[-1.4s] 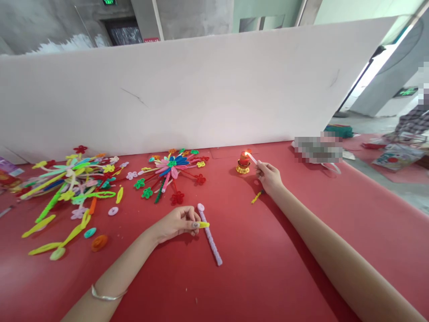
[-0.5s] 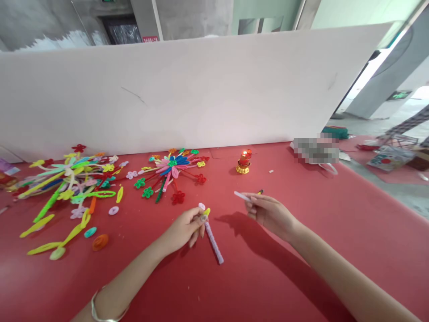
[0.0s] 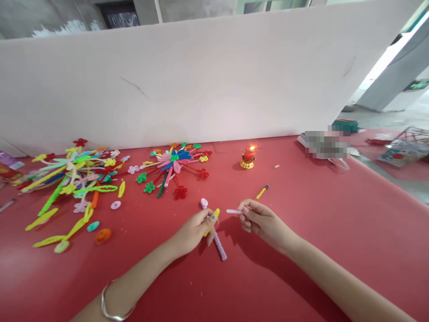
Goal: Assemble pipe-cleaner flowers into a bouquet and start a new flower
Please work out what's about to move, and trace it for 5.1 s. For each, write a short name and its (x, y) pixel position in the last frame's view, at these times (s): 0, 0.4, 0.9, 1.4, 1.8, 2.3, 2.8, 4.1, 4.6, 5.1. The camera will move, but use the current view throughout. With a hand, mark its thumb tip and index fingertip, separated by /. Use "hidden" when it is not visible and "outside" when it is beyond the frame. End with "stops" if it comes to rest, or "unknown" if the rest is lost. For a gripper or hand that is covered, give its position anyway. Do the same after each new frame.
short translucent glue stick: (235, 212) (237, 214) (235, 216) (236, 213) (234, 215) (231, 217) (230, 218) (231, 222) (244, 197) (259, 171)
yellow pipe-cleaner petal: (212, 222) (209, 221) (212, 230) (211, 217) (209, 220) (215, 216) (219, 220) (222, 222) (218, 220) (221, 226)
left hand: (217, 215)/(213, 225) (219, 221)/(207, 219) (217, 218)/(214, 228) (215, 215)/(213, 221) (216, 219)/(208, 224) (219, 218)/(211, 231) (222, 221)/(217, 233) (225, 224)/(218, 235) (219, 220)/(215, 232) (221, 224)/(218, 236)
right hand: (244, 208)/(242, 212) (243, 213)/(246, 216) (242, 214)/(233, 213) (241, 214)/(231, 213) (239, 219)/(230, 216) (236, 218)/(231, 225) (236, 220)/(231, 226) (242, 226)/(241, 239) (250, 200)/(247, 205) (264, 174)/(267, 177)

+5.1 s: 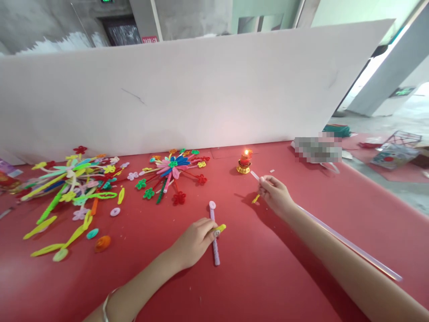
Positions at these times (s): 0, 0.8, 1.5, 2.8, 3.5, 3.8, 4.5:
short translucent glue stick: (255, 176) (252, 158) (253, 158) hidden (253, 157) stops
yellow pipe-cleaner petal: (220, 230) (201, 216) stops
left hand: (220, 229)/(217, 241) (206, 211)/(205, 218) stops
right hand: (260, 179)/(263, 182) (258, 162)/(259, 161) (259, 162)/(258, 161) unknown

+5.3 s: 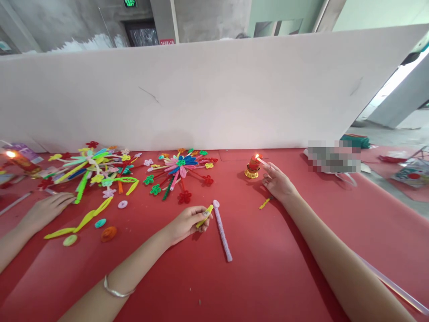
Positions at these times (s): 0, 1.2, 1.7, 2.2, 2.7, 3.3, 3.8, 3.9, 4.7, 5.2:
short translucent glue stick: (262, 161) (232, 204) (221, 212) (222, 212) (225, 206) (233, 196) (244, 194) (245, 192) (240, 191) (240, 191)
lilac pipe-cleaner stem with coiled top: (223, 233) (223, 233) (223, 233) (223, 233) (223, 233) (223, 233) (223, 233) (223, 233) (223, 233) (227, 214)
yellow pipe-cleaner petal: (205, 216) (207, 218) (208, 222) (208, 222) (208, 221) (200, 205) (202, 208) (202, 207) (200, 203) (201, 203)
left hand: (210, 215)/(208, 219) (212, 215)/(211, 223) (215, 217)/(215, 225) (216, 217)/(216, 226) (215, 217)/(215, 225) (204, 204)/(203, 211) (205, 206)/(205, 213) (205, 206)/(206, 214) (202, 204)/(202, 211) (199, 204)/(203, 205)
right hand: (269, 167)/(269, 164) (237, 198)/(236, 201) (225, 209)/(227, 221) (226, 213)/(224, 219) (233, 211)/(230, 216) (237, 196)/(239, 203) (244, 196)/(248, 202) (245, 197)/(249, 203) (235, 202)/(242, 203) (236, 216)/(233, 218)

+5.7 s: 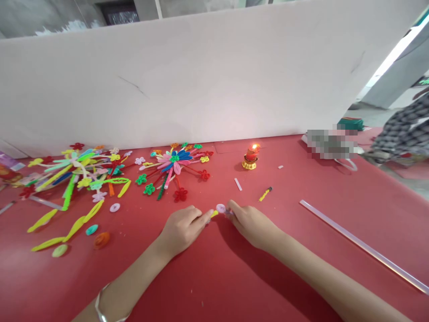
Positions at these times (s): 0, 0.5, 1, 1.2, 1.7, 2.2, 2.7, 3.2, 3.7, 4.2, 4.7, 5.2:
lilac pipe-cleaner stem with coiled top: (229, 212) (227, 216) (225, 217) (226, 217) (225, 218) (225, 218) (224, 218) (224, 218) (224, 218) (232, 221) (230, 219) (225, 236)
yellow pipe-cleaner petal: (212, 215) (215, 216) (218, 218) (218, 218) (218, 218) (218, 218) (217, 218) (218, 218) (218, 218) (218, 217) (219, 206) (219, 195)
left hand: (205, 220)/(212, 212) (207, 221)/(217, 212) (207, 222)/(222, 214) (206, 223)/(222, 213) (207, 223)/(217, 217) (209, 223)/(213, 221) (210, 223)/(212, 222) (210, 223)/(213, 222) (211, 223)/(213, 222) (208, 223)/(218, 217) (212, 224)/(219, 214) (208, 220)/(213, 214)
right hand: (232, 214)/(233, 218) (230, 217)/(232, 222) (232, 220)/(230, 224) (229, 217)/(229, 222) (228, 218)/(225, 221) (231, 218)/(223, 218) (230, 218)/(222, 217) (230, 218)/(222, 217) (230, 219)/(222, 218) (238, 221)/(233, 222) (237, 220)/(240, 227) (227, 221)/(225, 219)

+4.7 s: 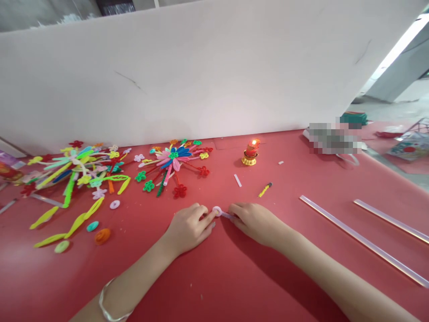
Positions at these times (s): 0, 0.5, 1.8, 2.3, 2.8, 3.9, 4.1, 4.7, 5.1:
short translucent glue stick: (238, 181) (238, 181) (246, 175) (261, 170) (276, 165) (266, 159) (261, 148) stops
lilac pipe-cleaner stem with coiled top: (229, 216) (224, 232) (218, 228) stops
yellow pipe-cleaner petal: (218, 202) (218, 192) (214, 192) stops
yellow pipe-cleaner petal: (95, 206) (95, 206) (95, 206) (89, 213) (93, 207) (155, 195) (183, 212) (182, 205) (183, 203)
left hand: (211, 220)/(218, 211) (207, 216)/(212, 210) (157, 183)/(155, 189) (123, 207)/(122, 201) (125, 202)/(126, 198) (161, 187)/(158, 189) (188, 207)/(182, 207) (179, 206)/(171, 205) (179, 205)/(171, 204)
right hand: (236, 216)/(239, 222) (226, 217)/(224, 215) (252, 182)/(250, 178) (263, 177)/(261, 176) (277, 173)/(272, 170) (271, 162)/(273, 161) (268, 152)/(269, 153) stops

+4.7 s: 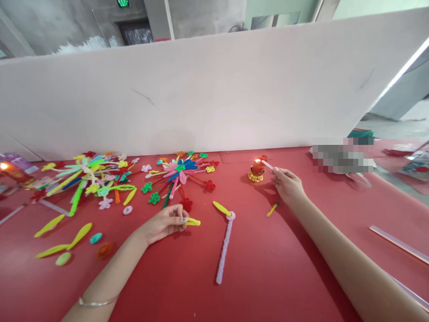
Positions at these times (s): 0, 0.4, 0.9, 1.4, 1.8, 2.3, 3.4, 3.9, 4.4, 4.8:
short translucent glue stick: (268, 165) (269, 164) (268, 165) (268, 165) (268, 165) (268, 166) (255, 175) (245, 218) (239, 228) (239, 228)
yellow pipe-cleaner petal: (191, 222) (192, 220) (192, 222) (192, 222) (191, 221) (192, 222) (198, 215) (208, 222) (213, 226) (209, 223)
left hand: (186, 221)/(178, 219) (187, 220)/(178, 218) (189, 219)/(179, 218) (188, 219)/(179, 218) (188, 219)/(179, 217) (188, 219)/(178, 218) (200, 214)/(196, 224) (210, 223)/(199, 222) (215, 229)/(209, 240) (215, 226)/(211, 238)
right hand: (275, 169)/(275, 172) (275, 166)/(275, 171) (276, 166)/(276, 172) (276, 166)/(275, 173) (276, 165)/(274, 173) (277, 166)/(273, 173) (264, 176)/(268, 180) (249, 223)/(250, 218) (245, 227)/(252, 234) (245, 227)/(251, 235)

